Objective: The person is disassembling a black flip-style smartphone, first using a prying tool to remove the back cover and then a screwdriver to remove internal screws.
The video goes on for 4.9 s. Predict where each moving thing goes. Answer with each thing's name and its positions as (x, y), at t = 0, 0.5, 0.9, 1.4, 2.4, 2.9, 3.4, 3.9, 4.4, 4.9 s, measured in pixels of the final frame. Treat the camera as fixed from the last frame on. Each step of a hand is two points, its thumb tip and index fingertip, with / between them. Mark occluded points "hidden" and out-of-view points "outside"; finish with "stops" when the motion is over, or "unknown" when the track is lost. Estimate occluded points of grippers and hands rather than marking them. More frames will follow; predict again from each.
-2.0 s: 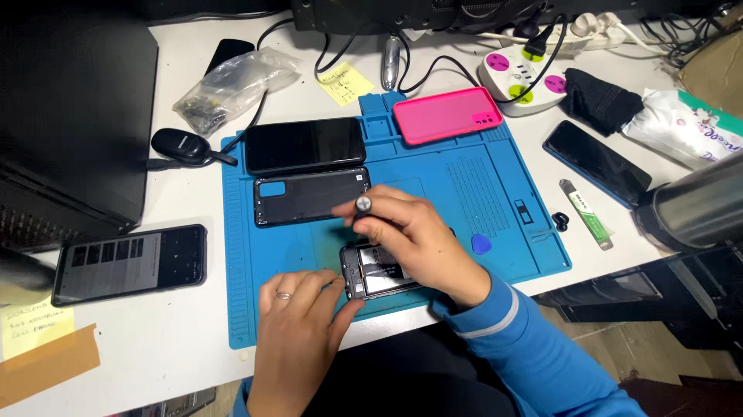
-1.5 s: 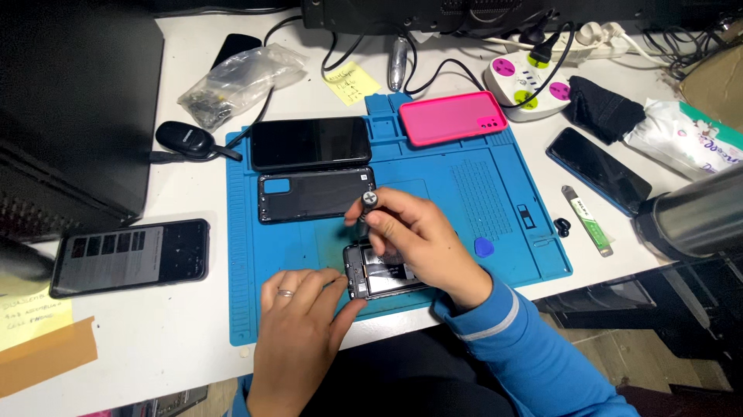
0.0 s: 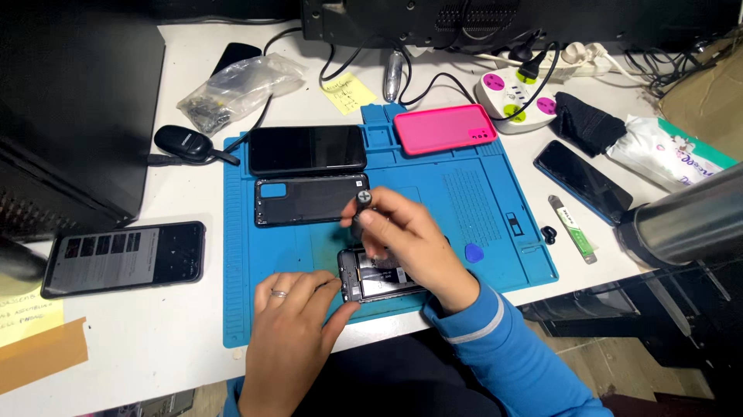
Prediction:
left hand: (358, 307)/(339, 289) (357, 304)/(339, 287) (356, 305)/(339, 288) (356, 306)/(338, 288) (355, 306)/(338, 287) (354, 305)/(337, 288) (355, 306)/(338, 287) (355, 304)/(338, 287) (352, 303)/(338, 286) (330, 258)/(328, 255)
right hand: (362, 212)/(345, 217) (351, 230)/(359, 212) (358, 221)/(352, 210) (372, 215)/(353, 191) (368, 217)/(354, 200) (372, 207)/(374, 208) (369, 207)/(372, 210) (374, 203)/(377, 207) (376, 205)/(377, 207) (371, 211)/(368, 205)

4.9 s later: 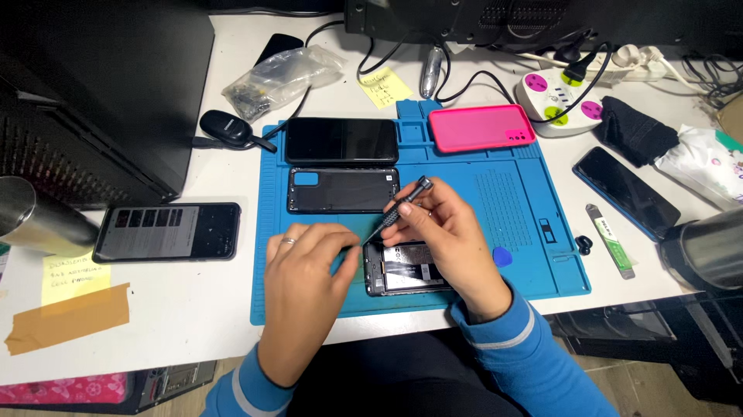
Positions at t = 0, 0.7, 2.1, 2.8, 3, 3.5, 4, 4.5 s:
dark precision screwdriver with silver cap: (398, 208) (398, 206) (392, 219) (391, 223) (390, 222) (392, 229) (387, 228) (379, 227)
left hand: (357, 249)/(356, 245) (350, 246)/(356, 240) (381, 307)/(375, 285) stops
right hand: (402, 205)/(399, 200) (401, 208)/(393, 196) (390, 220)/(390, 217) (385, 225)/(387, 221) (385, 224)/(387, 221) (381, 235)/(371, 232) (381, 233)/(364, 229) (378, 226)/(369, 229)

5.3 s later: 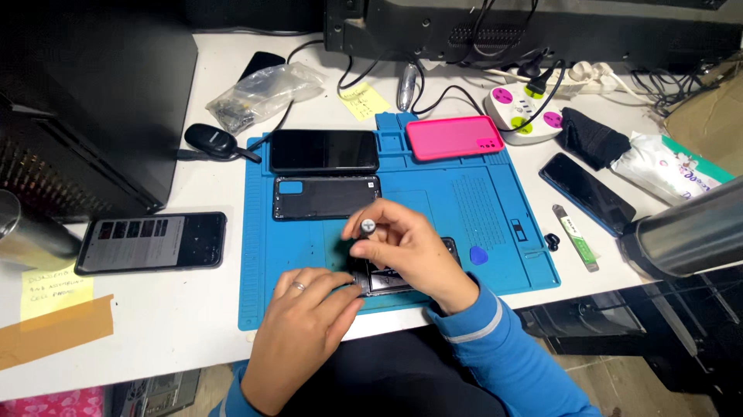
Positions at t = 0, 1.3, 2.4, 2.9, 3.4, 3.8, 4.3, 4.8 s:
dark precision screwdriver with silver cap: (366, 233) (375, 224) (348, 215) (354, 215) (361, 218) (361, 217) (361, 215) (363, 225)
right hand: (352, 248)/(361, 237) (363, 232)/(360, 224) (340, 208)/(347, 221) (349, 212)/(353, 221) (356, 221)/(349, 218) (356, 220)/(349, 219) (356, 221)/(351, 221) (358, 235)/(352, 235)

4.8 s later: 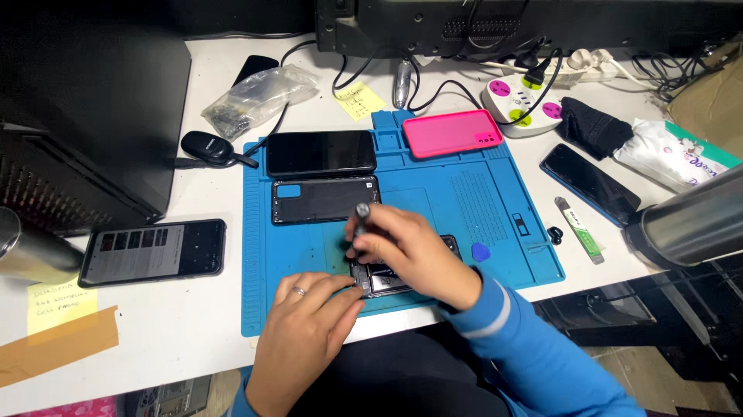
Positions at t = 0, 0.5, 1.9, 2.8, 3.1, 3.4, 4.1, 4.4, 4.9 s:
dark precision screwdriver with silver cap: (360, 227) (387, 231) (392, 229) (374, 225) (374, 226) (375, 224) (386, 228) (381, 225) (375, 227)
right hand: (356, 237)/(350, 238) (386, 231)/(379, 227) (387, 233)/(380, 232) (373, 223)/(355, 220) (369, 231)/(360, 223) (365, 231)/(380, 230) (370, 233)/(377, 223) (374, 229)/(365, 234) (366, 238)/(368, 232)

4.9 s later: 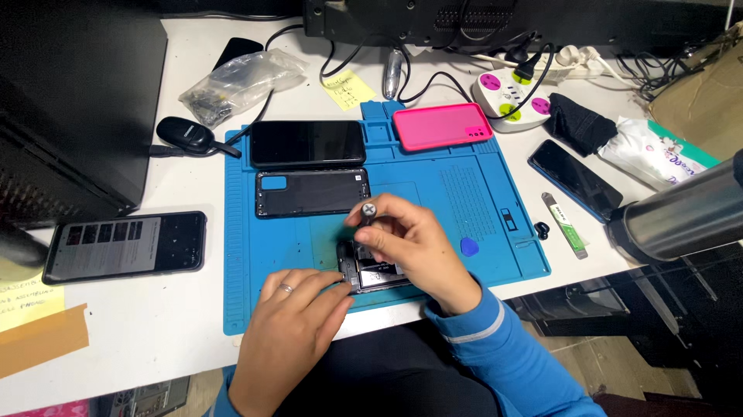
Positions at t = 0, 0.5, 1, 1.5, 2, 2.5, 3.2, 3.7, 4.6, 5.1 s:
dark precision screwdriver with silver cap: (366, 222) (373, 217) (376, 220) (395, 242) (392, 250) (395, 249) (378, 256) (382, 246) (399, 238) (385, 235)
left hand: (350, 301)/(349, 290) (351, 301)/(350, 288) (351, 300)/(350, 287) (350, 301)/(349, 287) (350, 301)/(349, 288) (351, 299)/(350, 286) (311, 256)/(312, 261) (317, 263)/(317, 263) (285, 240)/(289, 235) (348, 296)/(343, 276)
right hand: (356, 234)/(358, 228) (371, 221)/(356, 221) (359, 230)/(371, 228) (383, 244)/(376, 236) (388, 252)/(379, 250) (390, 253)/(382, 251) (374, 261)/(362, 249) (380, 250)/(370, 240) (393, 242)/(382, 228) (382, 235)/(376, 232)

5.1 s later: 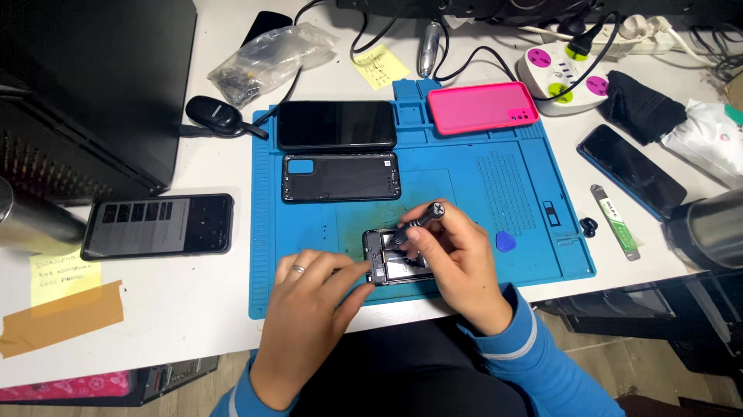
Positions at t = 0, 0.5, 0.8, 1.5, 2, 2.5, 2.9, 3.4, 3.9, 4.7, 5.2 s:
dark precision screwdriver with silver cap: (414, 227) (408, 231) (408, 231) (405, 233) (393, 237) (387, 232) (388, 233) (398, 234) (394, 230) (392, 239) (419, 231)
right hand: (411, 227)/(405, 224) (404, 233)/(400, 229) (404, 233)/(400, 230) (402, 236)/(395, 231) (390, 241)/(376, 239) (390, 228)/(369, 236) (392, 230)/(372, 237) (387, 240)/(378, 246) (394, 231)/(378, 236) (396, 243)/(369, 219) (425, 235)/(410, 221)

